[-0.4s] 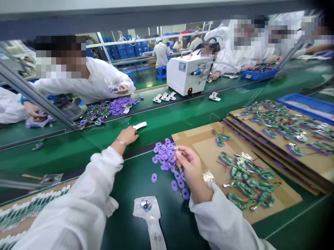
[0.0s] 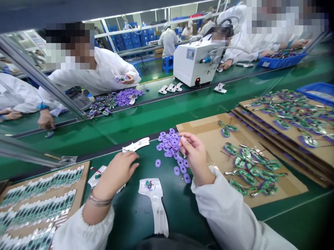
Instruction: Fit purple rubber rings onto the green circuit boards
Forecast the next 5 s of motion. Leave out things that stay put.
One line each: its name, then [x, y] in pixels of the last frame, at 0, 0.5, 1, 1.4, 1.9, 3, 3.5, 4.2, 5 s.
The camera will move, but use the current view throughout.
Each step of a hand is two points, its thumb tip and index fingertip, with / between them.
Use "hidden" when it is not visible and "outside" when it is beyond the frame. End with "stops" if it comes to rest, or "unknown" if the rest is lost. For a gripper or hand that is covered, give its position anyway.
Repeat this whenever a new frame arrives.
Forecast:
green circuit board: [185, 152] [176, 150] [169, 156] [169, 156] hidden [173, 158] [171, 156] [170, 157] [182, 160]
purple rubber ring: [158, 163] [156, 157] [155, 152] [153, 156] [157, 153] [153, 154] [153, 151] [155, 155] [170, 152]
left hand: [138, 163]/[141, 159] [159, 160]/[160, 157] [158, 152]/[160, 147] [158, 152]/[157, 149] [155, 150]/[155, 148] [158, 162]/[156, 149] [156, 155]/[156, 147] [158, 161]/[158, 151] [144, 198]/[149, 176]
right hand: [181, 138]/[179, 135] [168, 148]/[165, 145] [161, 155]/[159, 154] [161, 154]/[159, 153] [162, 158]/[156, 158] [162, 156]/[160, 155] [163, 154]/[160, 154] [162, 155]/[160, 157] [173, 151]/[172, 152]

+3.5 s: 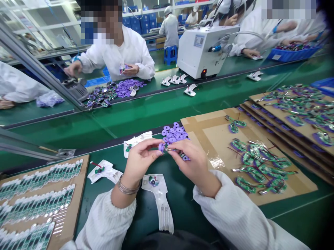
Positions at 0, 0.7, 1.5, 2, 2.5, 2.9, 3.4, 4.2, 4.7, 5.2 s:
white plastic housing: [160, 197] [160, 197] [161, 197] [167, 163] [167, 158] [168, 158] [169, 159] [170, 159] [167, 157] [164, 178]
green circuit board: [180, 153] [178, 153] [194, 156] hidden hidden hidden hidden hidden [171, 152] [169, 172]
purple rubber ring: [162, 147] [163, 151] [182, 146] [163, 170] [156, 164] [157, 162] [157, 160] [158, 161] [145, 153] [150, 160]
left hand: [163, 151]/[163, 142] [165, 157]/[166, 146] [147, 195]/[152, 172] [160, 166]/[159, 149] [164, 167]/[165, 149] [166, 170]/[168, 150] [165, 166]/[168, 149] [165, 164]/[167, 150] [155, 153]/[154, 144] [154, 163]/[159, 157]
right hand: [171, 150]/[167, 149] [169, 151]/[167, 152] [185, 147]/[181, 148] [167, 167]/[166, 170] [165, 163]/[159, 164] [167, 162]/[159, 163] [165, 161]/[160, 162] [167, 161]/[165, 165] [165, 159]/[169, 136] [139, 132]/[137, 129]

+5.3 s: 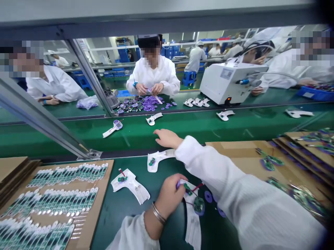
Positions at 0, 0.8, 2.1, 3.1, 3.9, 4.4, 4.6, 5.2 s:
white plastic housing: [192, 207] [191, 208] outside [189, 208] hidden hidden hidden hidden
green circuit board: [198, 204] [200, 205] [196, 227] [185, 200] hidden hidden hidden hidden
purple rubber ring: [178, 184] [181, 185] hidden [158, 204] hidden hidden hidden hidden
white plastic housing: [153, 119] [151, 132] [181, 177] stops
white plastic housing: [225, 115] [225, 115] [225, 115] [225, 115] [225, 115] [177, 118] [198, 193] outside
left hand: [181, 187]/[188, 182] [184, 188]/[192, 183] [186, 226]/[190, 211] [166, 196]/[166, 195] unknown
right hand: [156, 139]/[155, 134] [150, 130]/[147, 131] [193, 219]/[197, 224] [201, 225]/[194, 195] unknown

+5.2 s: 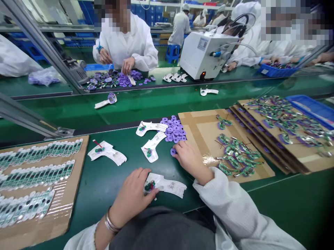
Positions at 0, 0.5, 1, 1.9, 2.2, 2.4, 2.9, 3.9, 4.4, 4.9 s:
white plastic housing: [209, 91] [209, 91] [209, 91] [209, 91] [209, 91] [209, 91] [209, 91] [168, 93] [188, 117] [193, 157]
green circuit board: hidden hidden [224, 140] [199, 172] [197, 169] [197, 172] [195, 170] [204, 140] [212, 148] hidden
purple rubber ring: [173, 152] [171, 159] [171, 158] [171, 155] [177, 162] [176, 161] [175, 160] [191, 147] [197, 142] [180, 162]
left hand: [156, 187]/[152, 172] [155, 162]/[156, 162] [170, 157]/[172, 161] [172, 152]/[170, 148] [176, 159]/[176, 150] [176, 160]/[175, 150] [178, 164]/[178, 155] [167, 94]/[163, 92] [181, 116]/[182, 105] [190, 172]/[194, 148]
right hand: [175, 153]/[174, 150] [198, 151]/[195, 148] [230, 137]/[227, 135] [183, 165]/[179, 161] [184, 162]/[180, 158] [184, 164]/[180, 161] [183, 164]/[178, 162] [196, 136]/[193, 134] [200, 143]/[198, 140] [192, 164]/[184, 162]

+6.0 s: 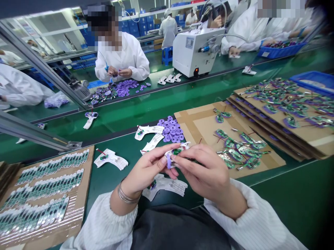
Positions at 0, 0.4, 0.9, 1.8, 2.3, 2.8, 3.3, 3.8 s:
white plastic housing: [180, 151] [181, 150] [181, 157] [153, 123] [130, 89] [135, 88] stops
green circuit board: hidden hidden [191, 164] [151, 115] hidden hidden hidden hidden
purple rubber ring: [169, 160] [168, 160] [166, 156] [132, 117] hidden hidden hidden hidden
green circuit board: hidden [219, 118] [219, 118] [219, 118] [219, 118] [219, 118] [219, 113] [209, 141]
left hand: [171, 160]/[179, 145] [171, 159]/[180, 146] [171, 161]/[178, 148] [138, 116]/[138, 120] [129, 87]/[128, 89] [137, 85]/[135, 90] unknown
right hand: [179, 162]/[173, 159] [178, 163]/[173, 159] [175, 158]/[178, 150] [176, 135]/[177, 125] [180, 132]/[178, 128] [186, 132]/[183, 130] [212, 109]/[214, 109] [197, 135]/[191, 134]

